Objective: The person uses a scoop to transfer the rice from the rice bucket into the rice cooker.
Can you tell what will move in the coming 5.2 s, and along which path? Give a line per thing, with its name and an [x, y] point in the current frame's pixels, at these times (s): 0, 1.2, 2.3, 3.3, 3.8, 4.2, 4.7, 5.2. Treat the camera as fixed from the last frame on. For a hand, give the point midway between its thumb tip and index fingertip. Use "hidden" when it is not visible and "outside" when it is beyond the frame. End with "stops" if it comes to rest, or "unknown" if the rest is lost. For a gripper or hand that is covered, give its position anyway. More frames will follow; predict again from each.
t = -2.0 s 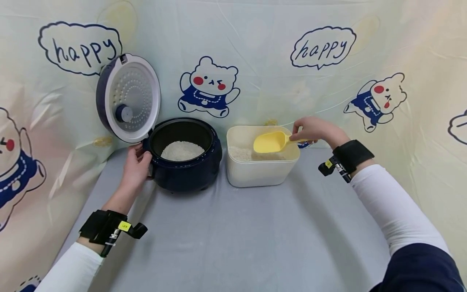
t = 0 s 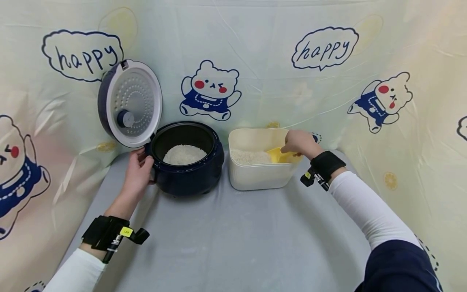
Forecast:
yellow plastic scoop: [279, 155] [265, 156] [257, 151] [260, 140] [246, 134] [223, 130] [214, 130] [211, 129]
right hand: [279, 151] [266, 155] [272, 149] [278, 142] [262, 138] [241, 132] [229, 129] [225, 126]

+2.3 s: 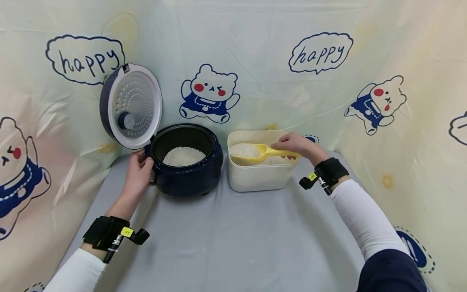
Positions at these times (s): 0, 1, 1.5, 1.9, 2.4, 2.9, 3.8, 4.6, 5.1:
yellow plastic scoop: [255, 152] [259, 141] [244, 136] [222, 131] [213, 132] [210, 131] stops
right hand: [270, 150] [276, 144] [260, 139] [240, 134] [228, 130] [224, 128] [222, 125] [220, 127] [219, 128]

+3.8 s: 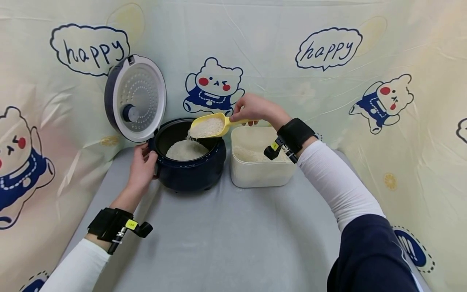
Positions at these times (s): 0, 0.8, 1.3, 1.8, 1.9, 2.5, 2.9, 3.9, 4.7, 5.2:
yellow plastic scoop: [214, 125] [213, 127] [212, 126] [210, 125] [210, 125] [212, 125] [210, 126] [206, 127] [237, 125] [267, 130]
right hand: [227, 121] [225, 122] [224, 123] [223, 122] [223, 122] [223, 121] [223, 123] [220, 124] [255, 130] [283, 136]

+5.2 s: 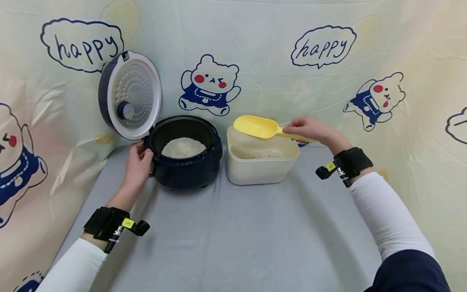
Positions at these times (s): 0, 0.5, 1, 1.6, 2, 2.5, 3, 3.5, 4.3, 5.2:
yellow plastic scoop: [263, 128] [276, 139] [278, 149] [271, 152] [266, 153] [261, 153] [258, 152] [256, 150] [260, 145] [262, 137]
right hand: [279, 133] [289, 140] [285, 146] [276, 150] [269, 152] [264, 153] [261, 151] [264, 149] [276, 145] [278, 141]

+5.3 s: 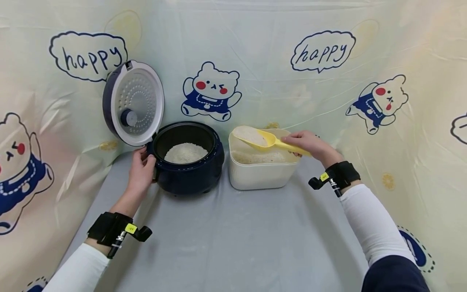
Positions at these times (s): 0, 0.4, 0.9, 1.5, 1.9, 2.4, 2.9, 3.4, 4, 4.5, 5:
yellow plastic scoop: [261, 140] [246, 133] [225, 131] [214, 130] [211, 130] [206, 128] [206, 124] [209, 122] [207, 124] [206, 129] [221, 127]
right hand: [278, 144] [262, 138] [240, 130] [228, 126] [223, 125] [217, 123] [218, 120] [220, 117] [221, 121] [222, 128] [238, 131]

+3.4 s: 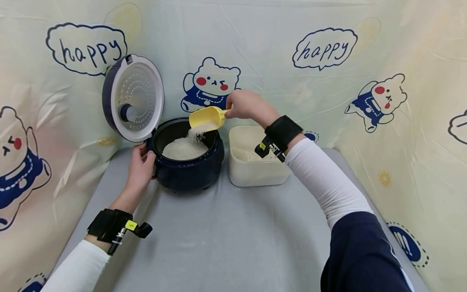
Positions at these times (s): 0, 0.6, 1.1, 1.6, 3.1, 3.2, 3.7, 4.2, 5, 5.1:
yellow plastic scoop: [210, 118] [208, 121] [207, 125] [221, 124] [285, 148] [286, 148] [288, 152] [282, 157] [275, 158] [274, 158]
right hand: [221, 114] [222, 117] [223, 125] [239, 128] [293, 137] [291, 135] [288, 143] [279, 152] [272, 155] [273, 156]

